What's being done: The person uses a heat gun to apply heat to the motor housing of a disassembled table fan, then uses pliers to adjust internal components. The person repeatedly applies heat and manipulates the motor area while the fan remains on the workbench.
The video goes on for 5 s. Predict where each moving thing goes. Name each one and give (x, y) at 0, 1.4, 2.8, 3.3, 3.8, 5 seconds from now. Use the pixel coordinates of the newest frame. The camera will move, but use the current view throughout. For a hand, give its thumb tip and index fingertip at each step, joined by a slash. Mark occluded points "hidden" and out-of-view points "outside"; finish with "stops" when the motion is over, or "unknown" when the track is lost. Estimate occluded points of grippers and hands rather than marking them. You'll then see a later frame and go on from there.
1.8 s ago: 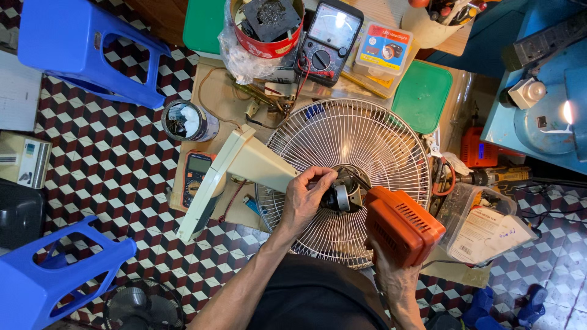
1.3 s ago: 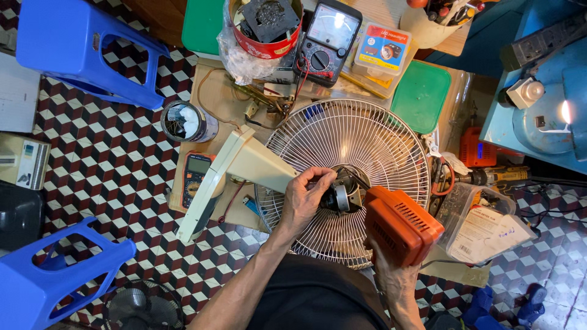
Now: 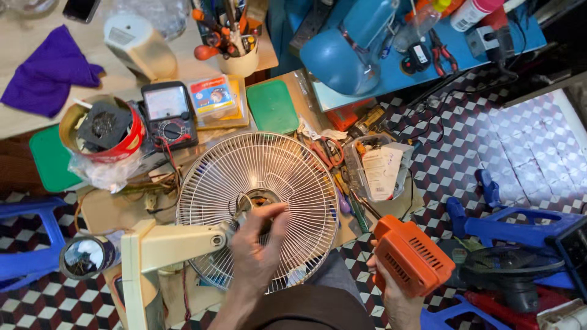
orange soldering gun: (410, 257) hidden (277, 136) (277, 138) (277, 142) (280, 143)
divided box of screws and parts: hidden (359, 156) (211, 130) (216, 131) (220, 133) (225, 138)
left hand: (285, 221)/(283, 210) (330, 178)/(329, 179) (194, 140)/(187, 148) (198, 139)/(191, 146) (201, 141)/(195, 149) (205, 147)/(200, 155)
right hand: (380, 257)/(391, 238) (422, 143)/(421, 132) (258, 156)/(261, 163) (260, 156)/(261, 154) (262, 161)/(263, 162) (261, 161)/(265, 160)

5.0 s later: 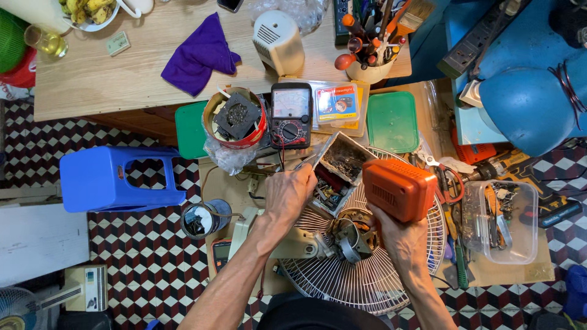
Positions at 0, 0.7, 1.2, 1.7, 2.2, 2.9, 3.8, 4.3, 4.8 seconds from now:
orange soldering gun: (399, 190) (396, 188) (402, 193) (431, 215) (487, 262) (492, 291) (418, 290) (419, 285) (421, 281)
divided box of screws and parts: (338, 172) (337, 174) (337, 174) (346, 164) (416, 112) (418, 118) (390, 128) stops
left hand: (312, 173)/(305, 180) (311, 176)/(306, 184) (311, 176)/(305, 185) (321, 164)/(315, 171) (387, 112)/(383, 112) (397, 117)/(395, 108) (331, 238)/(334, 235) (334, 232)/(338, 233) (334, 234)/(338, 234)
right hand: (372, 207)/(374, 203) (369, 206)/(372, 202) (375, 210)/(379, 205) (398, 225)/(406, 206) (458, 257)/(470, 238) (465, 274)/(488, 258) (384, 301)/(391, 285) (385, 298)/(402, 280) (389, 296)/(431, 275)

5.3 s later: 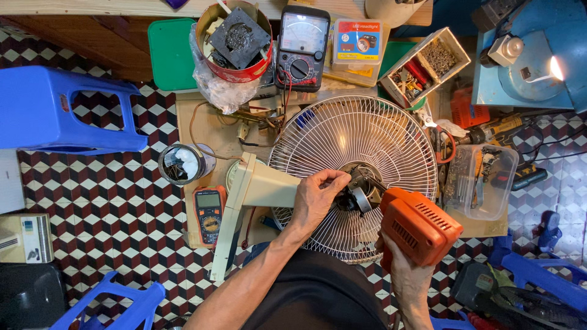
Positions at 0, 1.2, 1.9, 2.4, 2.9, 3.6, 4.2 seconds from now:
orange soldering gun: (418, 226) (418, 227) (421, 227) (420, 227) (455, 251) (517, 236) (516, 187)
left hand: (347, 178)/(347, 179) (347, 179)/(347, 180) (347, 178)/(347, 180) (347, 179)/(348, 180) (345, 181)/(345, 181) (295, 193)/(293, 182) (340, 198)/(329, 187)
right hand: (385, 240)/(420, 222) (389, 247)/(389, 232) (388, 240)/(424, 222) (387, 239)/(417, 221) (409, 250)/(422, 233) (507, 248)/(545, 254) (509, 195)/(543, 186)

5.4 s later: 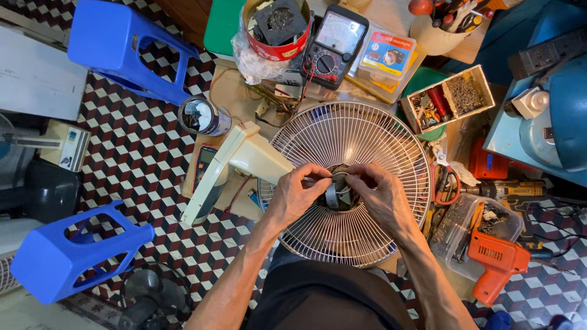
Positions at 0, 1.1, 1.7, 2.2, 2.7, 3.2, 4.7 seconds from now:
left hand: (327, 182)/(328, 175) (326, 169)/(333, 168) (332, 168)/(335, 170) (335, 171)/(336, 168) (338, 178)/(340, 170) (339, 177)/(339, 172) (317, 177)/(313, 163)
right hand: (351, 180)/(349, 175) (353, 192)/(352, 182) (360, 186)/(356, 186) (353, 175)/(350, 177) (354, 177)/(350, 178) (354, 179)/(350, 179) (420, 276)/(438, 271)

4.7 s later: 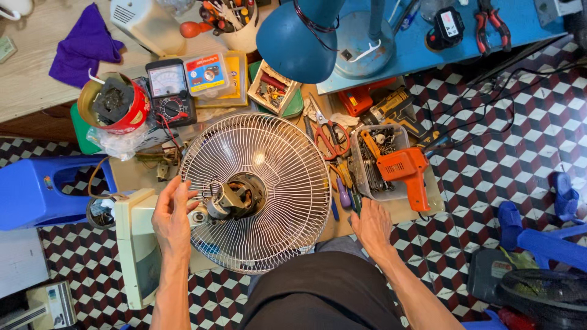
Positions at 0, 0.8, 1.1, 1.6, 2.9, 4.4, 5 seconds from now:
red-handled scissors: (327, 132) (327, 132) (321, 120) (321, 122) (310, 121) (308, 150) (280, 144)
table fan with wire guard: (245, 195) (245, 195) (245, 195) (245, 195) (229, 186) (232, 187) (224, 186)
left hand: (181, 186)/(182, 178) (156, 214)/(168, 207) (157, 220)/(166, 214) (153, 233)/(157, 225) (201, 180)/(201, 172) (224, 176)/(220, 177) (187, 163)/(195, 160)
right hand: (350, 211)/(361, 198) (330, 118)/(325, 113) (325, 116)/(330, 112) (312, 129)/(318, 121) (296, 120)/(303, 120) (296, 152)/(302, 143) (269, 152)/(277, 135)

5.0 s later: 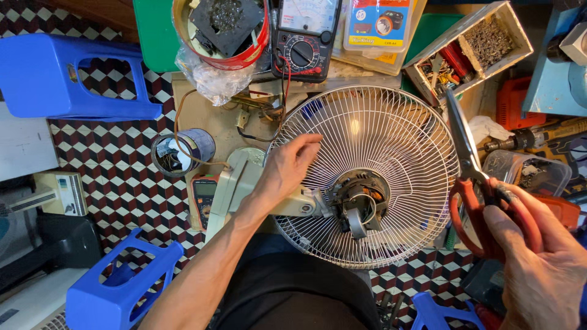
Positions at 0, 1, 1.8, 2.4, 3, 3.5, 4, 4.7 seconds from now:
red-handled scissors: (475, 182) (337, 175) (326, 165) (309, 176) (293, 187) (303, 171) (305, 168) (314, 175)
table fan with wire guard: (359, 192) (328, 196) (337, 193) (340, 186) (357, 191) stops
left hand: (316, 147)/(320, 140) (255, 176)/(249, 151) (253, 173)/(249, 152) (255, 171)/(250, 151) (285, 222)/(283, 167) (276, 185)/(283, 155) (274, 176)/(282, 153) (298, 194)/(293, 163)
right hand: (495, 212)/(506, 187) (345, 175)/(355, 154) (323, 168)/(334, 155) (312, 168)/(332, 175) (295, 225)/(300, 198) (282, 206)/(289, 178) (279, 198)/(291, 173) (293, 211)/(307, 179)

